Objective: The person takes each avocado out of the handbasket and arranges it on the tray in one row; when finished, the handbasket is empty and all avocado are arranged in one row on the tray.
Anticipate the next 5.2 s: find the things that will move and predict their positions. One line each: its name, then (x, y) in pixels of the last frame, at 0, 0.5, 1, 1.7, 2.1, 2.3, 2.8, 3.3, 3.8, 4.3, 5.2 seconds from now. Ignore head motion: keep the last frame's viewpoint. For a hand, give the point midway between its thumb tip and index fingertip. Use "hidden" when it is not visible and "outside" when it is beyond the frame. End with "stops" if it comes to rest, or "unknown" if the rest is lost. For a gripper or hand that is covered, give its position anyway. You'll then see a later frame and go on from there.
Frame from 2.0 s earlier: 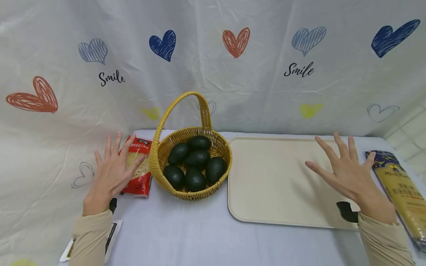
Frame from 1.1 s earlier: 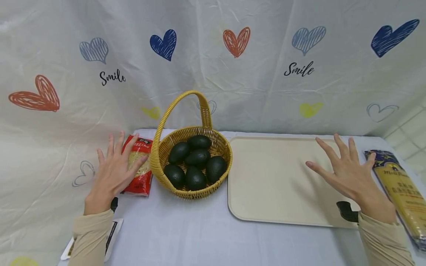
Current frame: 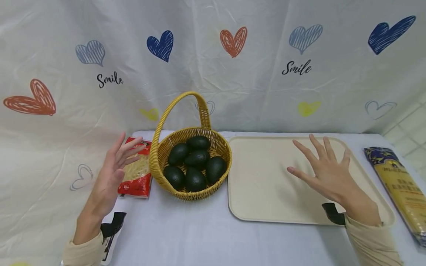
dark green avocado: (216, 170) (216, 170) (216, 170) (216, 170) (214, 169) (213, 170) (212, 171) (210, 171) (209, 171) (213, 163) (256, 151)
left hand: (134, 149) (159, 162) (162, 160) stops
right hand: (299, 155) (253, 162) (214, 157) (214, 163) (216, 169) (215, 172) (214, 175) (213, 175) (212, 176) (216, 166) (260, 152)

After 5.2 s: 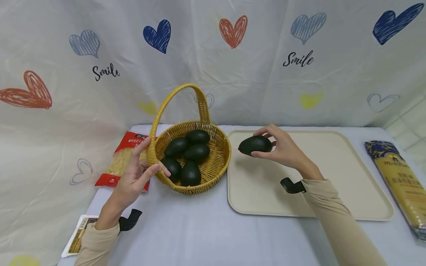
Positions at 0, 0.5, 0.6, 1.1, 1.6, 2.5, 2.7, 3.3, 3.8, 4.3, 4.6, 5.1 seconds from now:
dark green avocado: (255, 146) (248, 152) (246, 153) (246, 156) (247, 156) (239, 161) stops
right hand: (259, 146) (252, 152) (251, 153) (252, 154) (249, 157) (242, 160) (242, 159) (245, 159) (244, 158) (241, 151) (214, 157) (194, 171)

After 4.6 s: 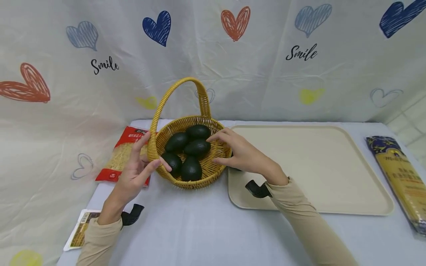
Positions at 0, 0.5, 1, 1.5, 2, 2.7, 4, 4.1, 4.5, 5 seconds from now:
dark green avocado: (191, 169) (191, 169) (190, 168) (190, 168) (189, 167) (191, 159) (268, 154) (267, 156) (263, 157) (262, 159)
right hand: (216, 153) (195, 167) (190, 169) (191, 168) (191, 168) (192, 160) (271, 149) (269, 152) (265, 154) (265, 159)

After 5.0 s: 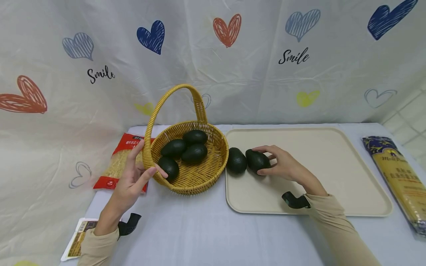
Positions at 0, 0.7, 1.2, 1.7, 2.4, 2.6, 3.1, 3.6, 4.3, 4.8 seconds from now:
dark green avocado: (194, 153) (194, 153) (194, 153) (194, 153) (193, 153) (193, 154) (188, 161) (187, 161) (192, 152) (233, 136)
right hand: (261, 162) (261, 158) (262, 149) (207, 139) (197, 149) (197, 153) (193, 161) (190, 163) (194, 154) (236, 138)

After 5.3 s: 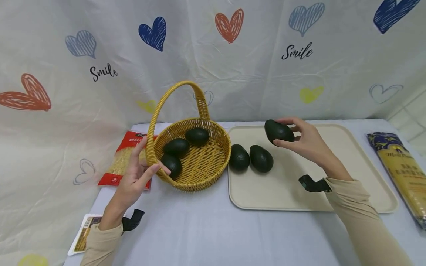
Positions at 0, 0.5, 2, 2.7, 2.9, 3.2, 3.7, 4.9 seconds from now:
dark green avocado: (279, 132) (287, 151) (281, 159) stops
right hand: (281, 132) (288, 149) (286, 156) (293, 150) (290, 142) (265, 132) (223, 116) (178, 147)

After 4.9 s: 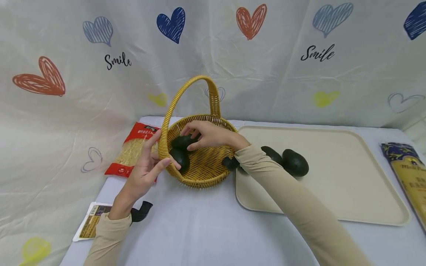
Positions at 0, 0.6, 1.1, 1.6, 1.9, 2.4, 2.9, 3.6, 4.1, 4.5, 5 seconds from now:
dark green avocado: (180, 160) (179, 160) (180, 162) (185, 167) (188, 168) (195, 171) (194, 170) (228, 153) (312, 142) (329, 164) (324, 167)
right hand: (190, 143) (180, 156) (179, 159) (181, 166) (185, 167) (199, 172) (197, 174) (231, 153) (318, 140) (336, 161) (327, 163)

